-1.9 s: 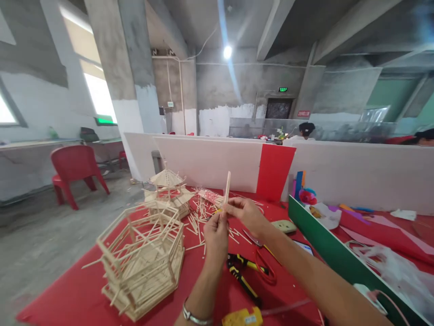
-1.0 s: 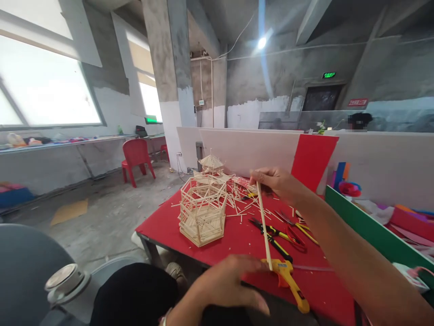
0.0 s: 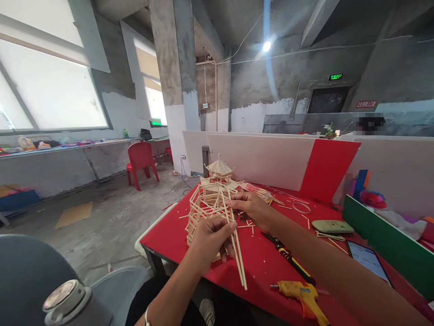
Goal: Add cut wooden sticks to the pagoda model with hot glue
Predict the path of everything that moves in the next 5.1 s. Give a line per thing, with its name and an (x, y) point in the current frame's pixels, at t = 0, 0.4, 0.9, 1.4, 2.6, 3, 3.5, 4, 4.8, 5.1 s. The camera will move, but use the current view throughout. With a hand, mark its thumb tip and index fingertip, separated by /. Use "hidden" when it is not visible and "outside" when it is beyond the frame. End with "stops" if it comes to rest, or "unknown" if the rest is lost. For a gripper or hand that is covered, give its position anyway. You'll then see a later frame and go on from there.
long wooden stick: (231, 237) (213, 218) (208, 206) (216, 197) (217, 196) (216, 195) stops
long wooden stick: (237, 240) (255, 209) (241, 226) (243, 214) (241, 208) (239, 212) stops
left hand: (241, 224)/(234, 238) (221, 203)/(216, 211) (218, 203)/(213, 211) (197, 180)/(195, 184) (202, 184)/(201, 186) (201, 183)/(200, 186) (201, 183)/(201, 187) (200, 183)/(200, 186) stops
right hand: (224, 203)/(230, 210) (233, 185)/(231, 193) (226, 228)/(222, 236) (235, 211)/(232, 213) (233, 206)/(229, 204) (234, 209)/(229, 203) (234, 209)/(227, 202) (233, 208)/(228, 203) (229, 210)/(231, 208) (228, 209)/(232, 209)

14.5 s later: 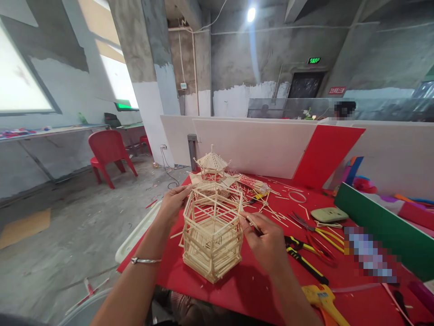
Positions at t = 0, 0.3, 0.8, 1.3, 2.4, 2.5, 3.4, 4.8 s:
left hand: (195, 188)/(195, 190) (195, 187)/(193, 191) (195, 187)/(192, 189) (194, 187)/(192, 189) (192, 188)/(192, 188) (189, 186)/(190, 185) (239, 237)/(233, 207) (236, 234)/(228, 205)

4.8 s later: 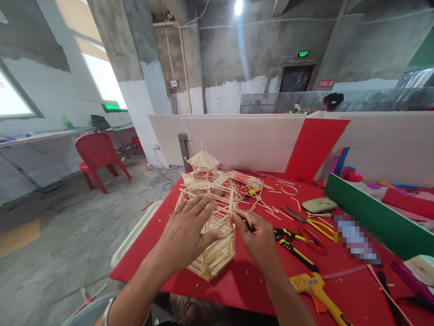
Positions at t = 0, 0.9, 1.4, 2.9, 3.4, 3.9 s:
long wooden stick: (212, 201) (212, 203) (214, 206) (213, 208) (221, 206) (216, 202)
long wooden stick: (248, 221) (248, 224) (244, 214) (257, 249) stops
yellow hot glue gun: (311, 285) (311, 285) (311, 285) hidden (298, 209) (278, 205)
left hand: (224, 233)/(217, 204) (226, 240)/(220, 203) (224, 238)/(220, 204) (212, 218)/(216, 204) (207, 209)/(224, 203) (207, 204)/(215, 211)
right hand: (235, 216)/(230, 214) (234, 217)/(230, 215) (247, 216)/(239, 213) unknown

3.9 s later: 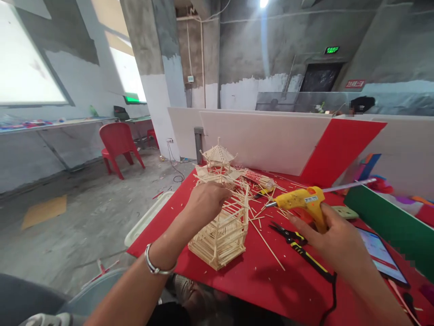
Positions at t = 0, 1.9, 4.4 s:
long wooden stick: (232, 194) (190, 186) (190, 184)
yellow hot glue gun: (303, 199) (295, 232) hidden
left hand: (222, 195)/(230, 202) (184, 193)/(188, 187) (185, 193)/(186, 191)
right hand: (290, 215)/(313, 224) (293, 244)/(307, 257) unknown

